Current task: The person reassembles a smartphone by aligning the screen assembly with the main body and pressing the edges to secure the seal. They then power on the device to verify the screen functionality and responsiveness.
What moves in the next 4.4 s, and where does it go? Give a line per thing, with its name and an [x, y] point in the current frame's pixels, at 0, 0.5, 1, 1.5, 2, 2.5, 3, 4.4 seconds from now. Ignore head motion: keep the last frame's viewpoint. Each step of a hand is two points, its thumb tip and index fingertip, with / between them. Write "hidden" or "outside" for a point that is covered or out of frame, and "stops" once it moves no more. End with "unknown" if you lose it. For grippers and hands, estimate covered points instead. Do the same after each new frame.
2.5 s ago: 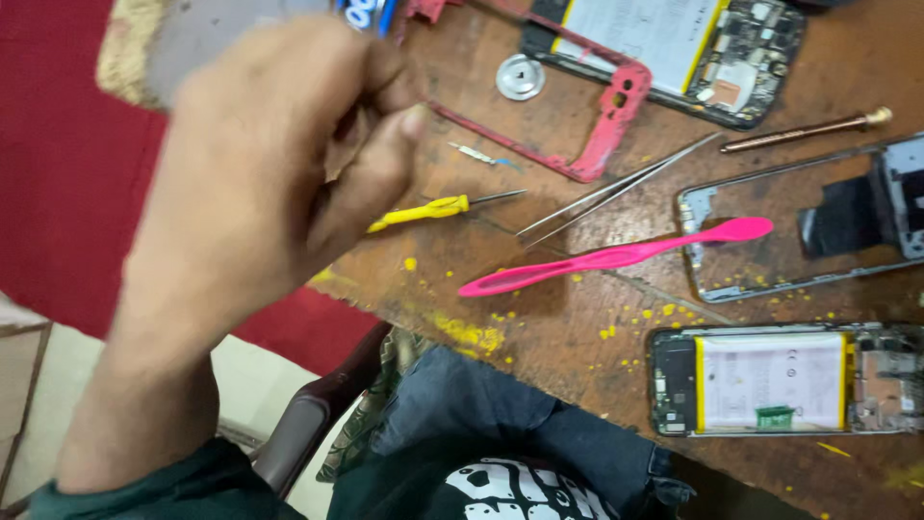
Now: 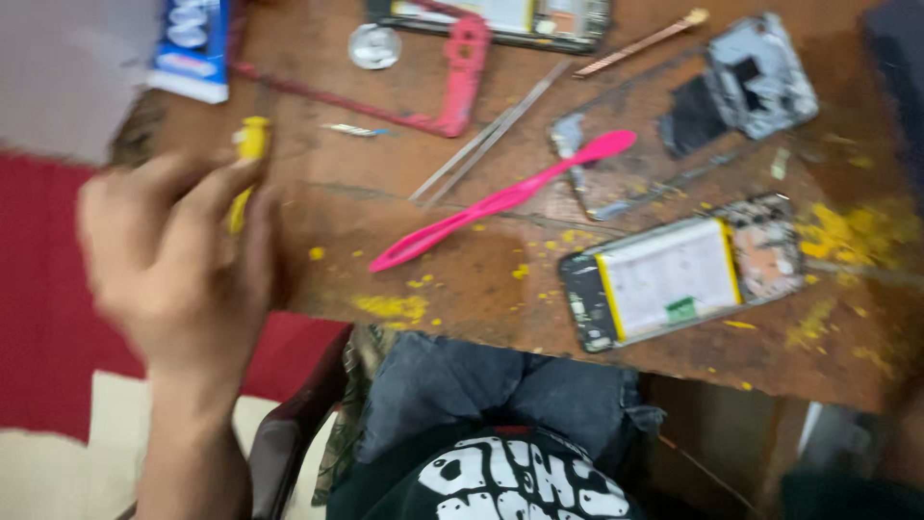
yellow screwdriver: [251, 149] [242, 153] [232, 156] [223, 160] stops
pink toothbrush: [505, 199] [505, 199] [505, 199] [496, 171] [467, 116] [431, 109] stops
metal tweezers: [489, 134] [489, 134] [489, 134] [489, 134] [546, 124] [505, 138] hidden [494, 127]
gray phone midframe with black foil: [683, 120] [683, 120] [683, 120] [683, 120] [683, 120] [683, 120] [686, 96] [693, 91]
open phone body with green-stickered battery: [681, 273] [681, 273] [681, 273] [666, 294] [748, 284] stops
left hand: [241, 205]/[224, 181] [299, 129]/[294, 121] [317, 113]/[311, 83] [443, 235]/[459, 200] [534, 258]/[545, 218] [658, 258]/[643, 234] [658, 184]/[646, 177] [703, 221]/[766, 66]

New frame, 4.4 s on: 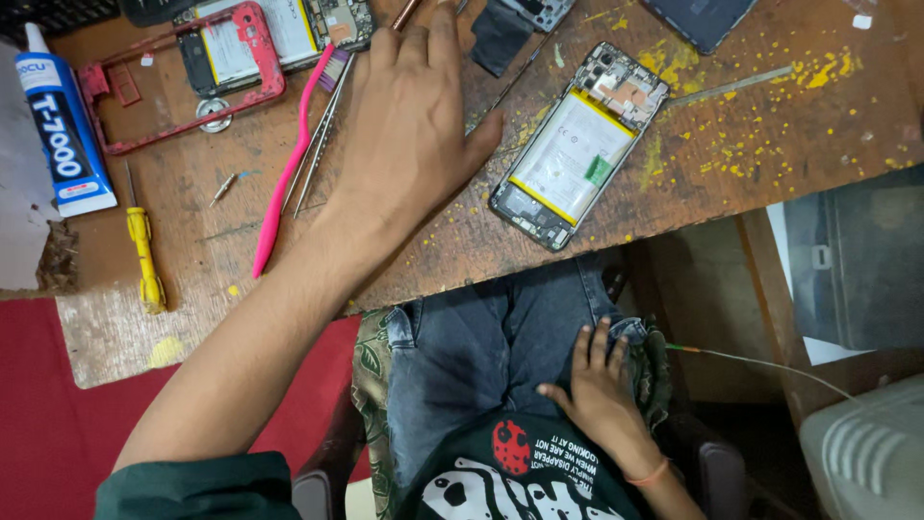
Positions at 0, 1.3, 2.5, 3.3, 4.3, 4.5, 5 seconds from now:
gray phone midframe with black foil: [491, 46] [540, 93] [525, 146] [528, 158] [500, 85] [510, 87] [527, 119]
left hand: [494, 123]/[436, 2] [414, 58]/outside [426, 84]/[429, 55] [427, 79]/[435, 58] [427, 70]/[440, 28] [429, 69]/[439, 44] [435, 76]/[437, 68]
right hand: [545, 390]/[583, 334] [530, 42]/[540, 37] [513, 109]/[516, 81] [519, 121]/[515, 76] [553, 48]/[536, 58] [541, 65]/[537, 69] [544, 114]/[562, 112]

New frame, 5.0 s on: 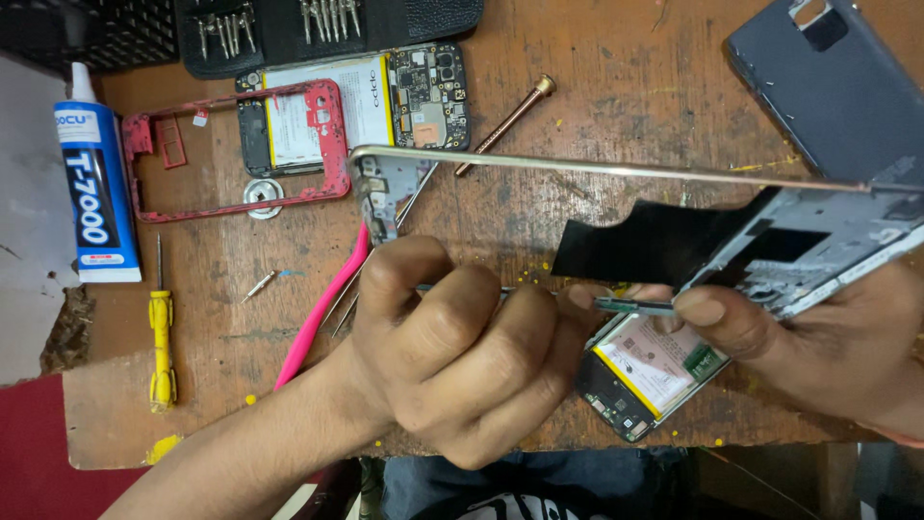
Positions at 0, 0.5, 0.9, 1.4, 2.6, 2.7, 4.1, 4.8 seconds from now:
gray phone midframe with black foil: [628, 235] [628, 243] [625, 274] [621, 295] [607, 194] [604, 196] [585, 183] [576, 190]
left hand: [555, 292]/[567, 308] [546, 289]/[579, 306] [532, 299]/[530, 332] [548, 311]/[559, 316] [594, 298]/[601, 258] [595, 305]/[599, 263] [566, 272]/[567, 238] [551, 277]/[559, 252]
right hand: [675, 304]/[694, 290] [686, 309]/[698, 289] [685, 326]/[689, 271] [684, 348]/[688, 293] [693, 244]/[685, 196] [691, 244]/[683, 200] [648, 263]/[675, 190] [642, 293]/[650, 233]

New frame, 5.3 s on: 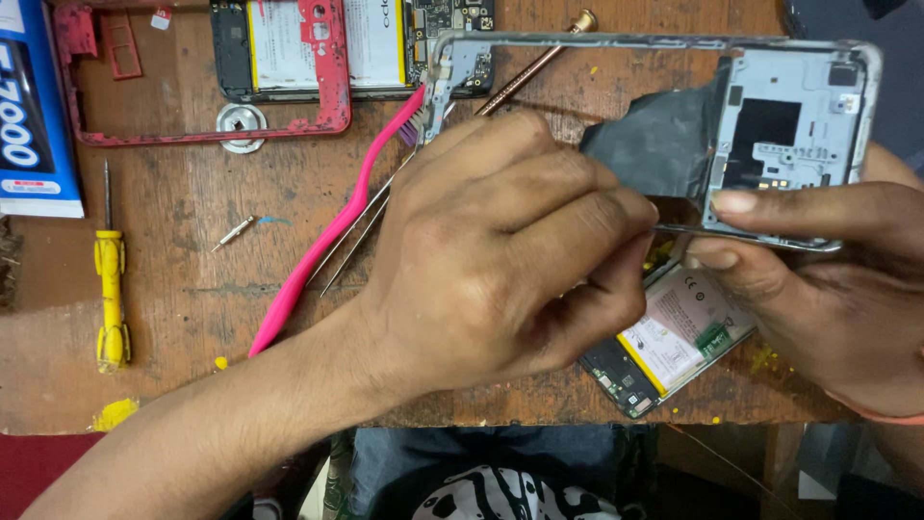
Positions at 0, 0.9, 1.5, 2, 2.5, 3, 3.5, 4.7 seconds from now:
gray phone midframe with black foil: [645, 136] [640, 143] [634, 134] [679, 107] [685, 105] [648, 135] [640, 129] [886, 252]
left hand: [615, 235]/[638, 210] [618, 243]/[626, 227] [610, 231]/[620, 223] [600, 235]/[630, 195] [611, 245]/[646, 200] [612, 240]/[630, 215] [622, 242]/[633, 206] [629, 347]/[884, 229]
right hand: [698, 263]/[722, 207] [693, 257]/[714, 207] [700, 253]/[714, 219] [710, 252]/[743, 232] [726, 242]/[759, 209] [724, 237]/[755, 197] [712, 234]/[751, 193] outside

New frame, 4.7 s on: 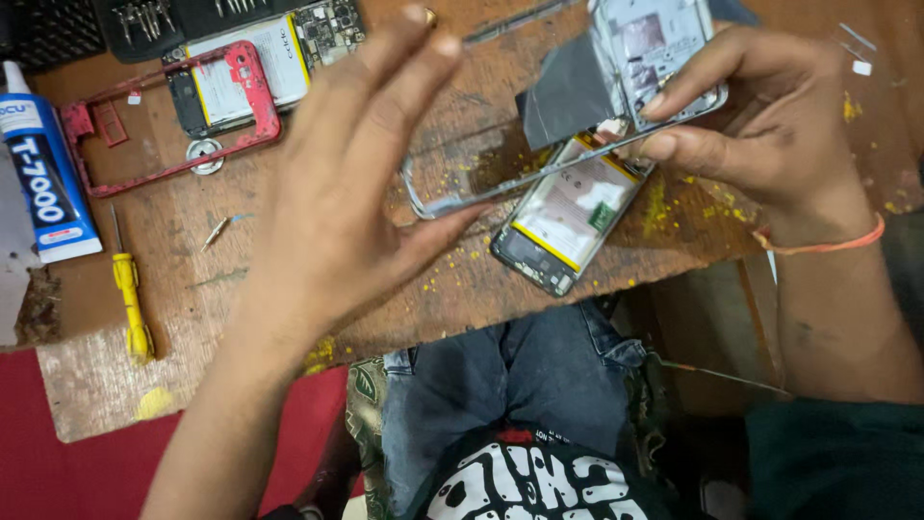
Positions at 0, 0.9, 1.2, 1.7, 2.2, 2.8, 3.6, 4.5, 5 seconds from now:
gray phone midframe with black foil: [560, 98] [640, 152] [629, 177] [607, 185] [596, 189] [595, 190] [597, 190] [556, 200] [563, 212]
open phone body with green-stickered battery: [580, 195] [580, 195] [580, 195] [580, 195] [580, 195] [580, 195] [594, 192] [558, 208] [565, 219]
left hand: [463, 217]/[446, 56] [584, 267]/[513, 143] [572, 297]/[517, 200] [595, 300]/[518, 219] [595, 298]/[508, 219] [588, 295]/[508, 220] [571, 295]/[514, 210] [511, 278]/[457, 187] [478, 252]/[476, 221]
right hand: [654, 131]/[667, 98] [745, 86]/[723, 84] [674, 83]/[656, 85] [637, 103]/[648, 76] [636, 109]/[650, 86] [632, 111]/[656, 103] [633, 137]/[666, 110] [650, 253]/[600, 134] [664, 242]/[610, 145]

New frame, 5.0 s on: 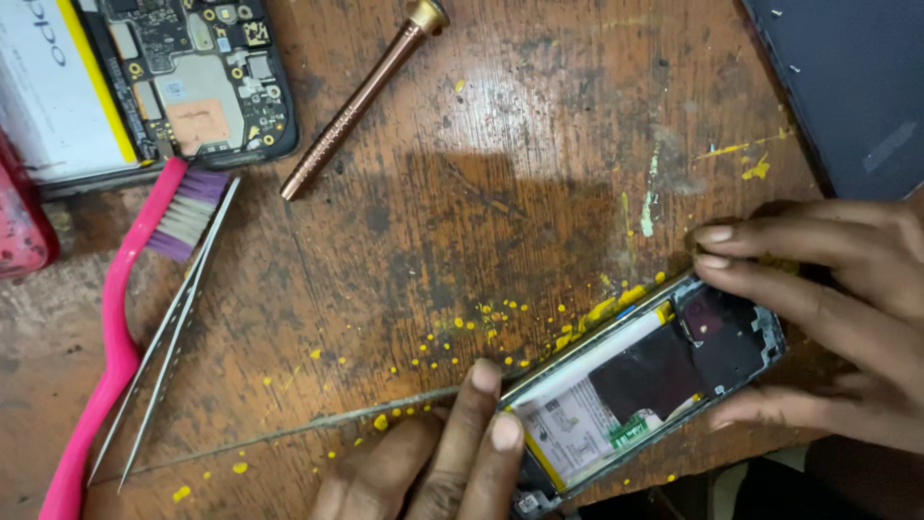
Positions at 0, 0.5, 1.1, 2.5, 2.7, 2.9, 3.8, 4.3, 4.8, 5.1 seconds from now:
gray phone midframe with black foil: [628, 387] [633, 398] [647, 385] [636, 390] [642, 396] [676, 410] [695, 402] [714, 420] [752, 449] [751, 431]
open phone body with green-stickered battery: [625, 390] [631, 402] [644, 390] [631, 391] [632, 390] [655, 387] [671, 364] [685, 379] [719, 405] [728, 395]
left hand: [495, 445]/[497, 402] [502, 459]/[509, 414] [499, 433]/[482, 379] [551, 477]/[514, 403] outside/[521, 427] outside/[600, 426] [602, 502]/[583, 408] [612, 507]/[638, 425] outside [557, 511]/[600, 490]
right hand: [743, 426]/[708, 270] [758, 429]/[716, 279] [777, 441]/[751, 278] [739, 427]/[729, 282] [736, 424]/[730, 282] [751, 440]/[746, 294] [754, 391]/[778, 303] [749, 403]/[881, 310] [770, 398]/[885, 392] [791, 382]/[872, 375]

